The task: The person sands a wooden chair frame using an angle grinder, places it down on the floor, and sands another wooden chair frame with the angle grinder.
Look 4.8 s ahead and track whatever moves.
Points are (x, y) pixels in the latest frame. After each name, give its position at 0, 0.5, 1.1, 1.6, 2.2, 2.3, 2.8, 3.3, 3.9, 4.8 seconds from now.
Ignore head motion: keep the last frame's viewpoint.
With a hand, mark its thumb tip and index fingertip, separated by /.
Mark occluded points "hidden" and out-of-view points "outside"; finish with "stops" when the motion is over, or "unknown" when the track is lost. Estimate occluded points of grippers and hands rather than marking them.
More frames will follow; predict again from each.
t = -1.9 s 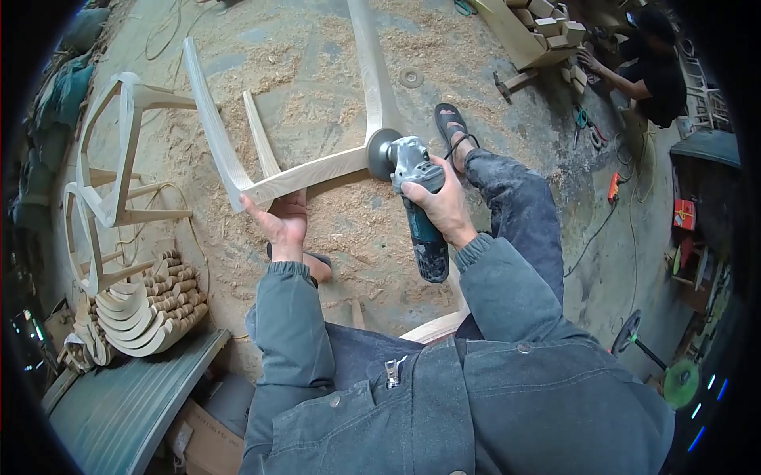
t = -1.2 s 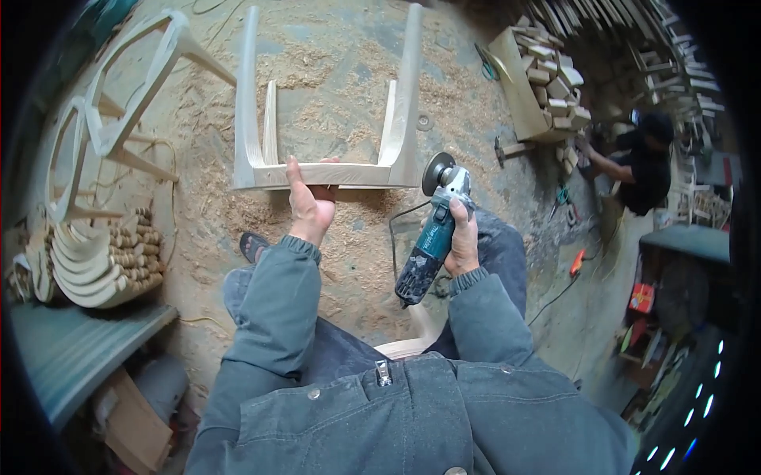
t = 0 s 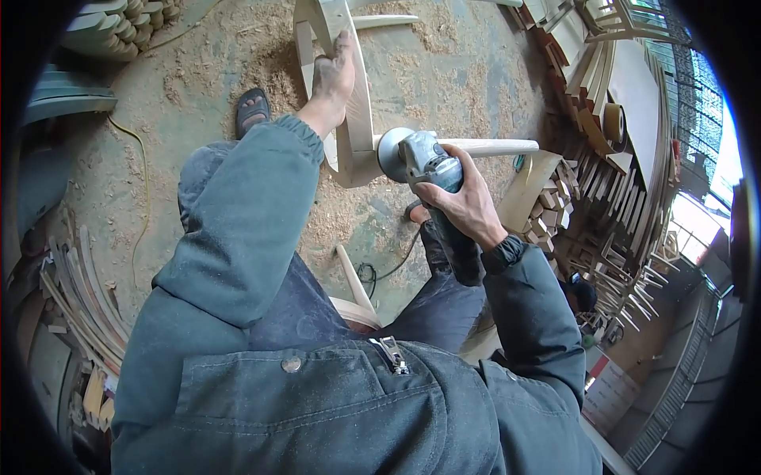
teal angle grinder: (440, 199) (449, 199) (455, 190) (449, 169) (458, 168) (453, 170) (457, 165) (504, 175) (477, 202) (452, 205)
left hand: (345, 30)/(357, 59) (346, 31)/(356, 58) (344, 31)/(342, 52) (344, 30)/(340, 50) (346, 28)/(339, 48) (344, 29)/(342, 45) (344, 30)/(339, 48) stops
right hand: (421, 190)/(442, 150) (427, 187)/(449, 149) (443, 190)/(462, 149) (427, 162)/(437, 129) (436, 152)/(445, 123) (430, 155)/(440, 122) (435, 147)/(442, 120) (484, 154)/(497, 132) (462, 216)/(485, 171) (436, 217)/(470, 170)

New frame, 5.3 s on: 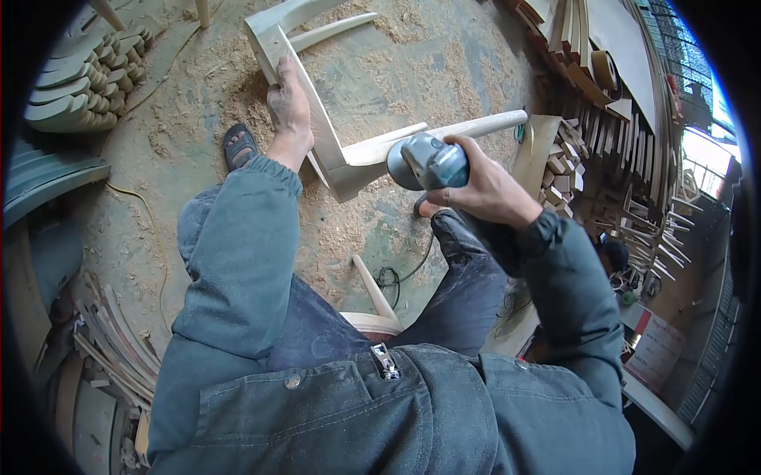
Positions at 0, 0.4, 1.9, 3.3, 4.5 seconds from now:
wooden chair frame: (317, 115) (315, 105) (437, 135) (263, 114) (270, 233)
teal angle grinder: (447, 184) (514, 198) (517, 282) (517, 271) (512, 271)
left hand: (282, 57)/(300, 74) (286, 63)/(293, 74) (531, 24)/(510, 24) outside (138, 143)/(179, 118)
right hand: (437, 194)/(454, 138) (510, 190)/(515, 166) (545, 283)/(530, 262) (539, 267)/(521, 250) (544, 263)/(523, 248)

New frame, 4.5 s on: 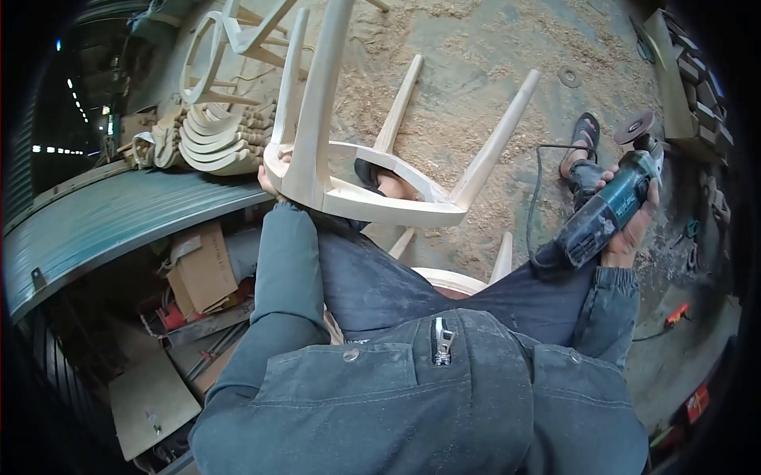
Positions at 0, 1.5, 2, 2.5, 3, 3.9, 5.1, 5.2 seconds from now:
wooden chair frame: (371, 204) (310, 136) (338, 165) (343, 165) (311, 162) (303, 157) (322, 162) (326, 161)
teal angle grinder: (609, 204) (601, 194) (591, 178) (572, 195) (370, 166) (327, 153) (390, 164) (413, 172)
left hand: (258, 163)/(279, 146) (240, 127)/(254, 127) (274, 154)/(300, 148) (275, 177)/(313, 152) (271, 178)/(295, 157) (285, 170)/(313, 139) (282, 174)/(312, 145) (281, 173)/(312, 145)
right hand: (654, 182)/(618, 165) (632, 169)/(603, 157) (620, 159)/(597, 144) (607, 156)/(567, 159) (340, 152)/(360, 126) (308, 170)/(319, 122) (358, 166)/(384, 135) (380, 169)/(404, 141)

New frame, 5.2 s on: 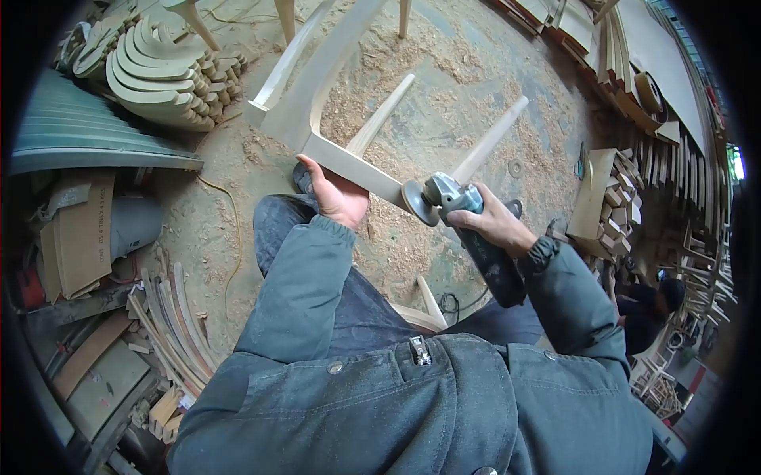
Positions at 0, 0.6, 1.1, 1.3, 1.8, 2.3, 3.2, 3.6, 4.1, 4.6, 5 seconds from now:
wooden chair frame: (354, 169) (372, 175) (369, 173) (355, 166) (373, 172) (375, 176) (358, 167) (366, 177) (383, 181) (376, 178) (339, 144)
teal angle grinder: (471, 229) (478, 250) (473, 248) (451, 228) (488, 255) (487, 244) (461, 234) (455, 198) (510, 224) (496, 222) (444, 193)
left hand: (297, 155)/(334, 139) (298, 157)/(334, 143) (300, 157)/(330, 142) (305, 160)/(340, 137) (284, 150)/(322, 133) (286, 152)/(333, 138) (299, 158)/(335, 142) (301, 167)/(335, 143) (318, 169)/(343, 152) (322, 172)/(345, 154) (327, 170)/(363, 143)
right hand: (450, 216)/(458, 194) (467, 220)/(468, 220) (457, 212)/(457, 211) (432, 182)/(428, 185) (488, 223)/(475, 231) (480, 210)/(471, 215) (446, 202)/(451, 193) (434, 152)/(427, 160) (494, 206)/(485, 204) (480, 213)/(471, 200) (413, 185)/(414, 155)

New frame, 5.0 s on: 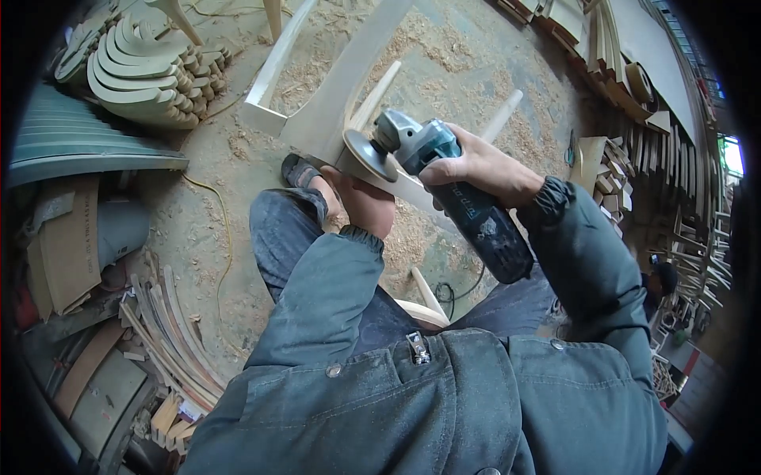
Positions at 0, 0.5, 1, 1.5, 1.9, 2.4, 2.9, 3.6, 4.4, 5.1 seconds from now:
wooden chair frame: (335, 137) (339, 143) (364, 164) (378, 164) (377, 166) (374, 162) (381, 157) (375, 158) (362, 175) (390, 186)
teal angle grinder: (454, 188) (428, 194) (452, 215) (465, 242) (453, 244) (472, 243) (501, 222) (667, 249) (473, 300) hidden
left hand: (324, 164)/(360, 135) (330, 160)/(370, 135) (313, 153)/(352, 148) (274, 142)/(320, 124) (268, 145)/(325, 125) (259, 146)/(323, 130) (256, 143)/(318, 129) (261, 135)/(320, 130) (281, 127)/(291, 134) (296, 136)/(335, 139)
right hand: (424, 181)/(420, 147) (403, 211)/(437, 149) (434, 226)/(464, 182) (466, 224)/(482, 208) (447, 236)/(471, 212) (478, 226)/(480, 214) (507, 219)/(487, 217) (652, 248)/(660, 241) (459, 312)/(471, 313) (536, 209)/(558, 184)

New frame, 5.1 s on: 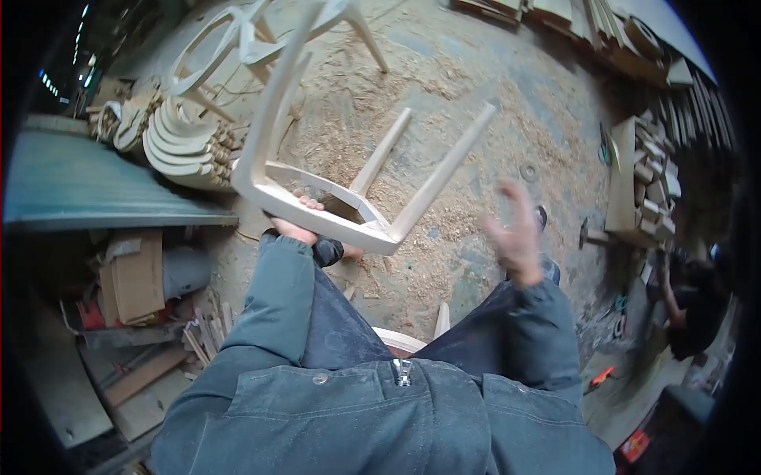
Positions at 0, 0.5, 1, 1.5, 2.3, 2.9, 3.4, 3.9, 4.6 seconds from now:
wooden chair frame: (331, 223) (360, 132) (453, 95) (463, 111) (410, 164) (431, 163) (451, 157) (559, 92) (559, 92)
left hand: (265, 196)/(297, 193) (313, 128)/(348, 116) (367, 114)/(321, 104) (365, 141)/(348, 130) (325, 199)/(324, 198) (335, 202)/(345, 199) (347, 207)/(349, 205) (484, 132)/(477, 120) (415, 190)/(417, 171)
right hand: (482, 217)/(504, 182) (400, 216)/(426, 194) (534, 166)/(548, 157) (555, 182)/(559, 178) (507, 199)/(533, 191) (493, 236)/(479, 239) (479, 219)/(474, 218) (535, 137)/(531, 145) (474, 67)/(480, 62)

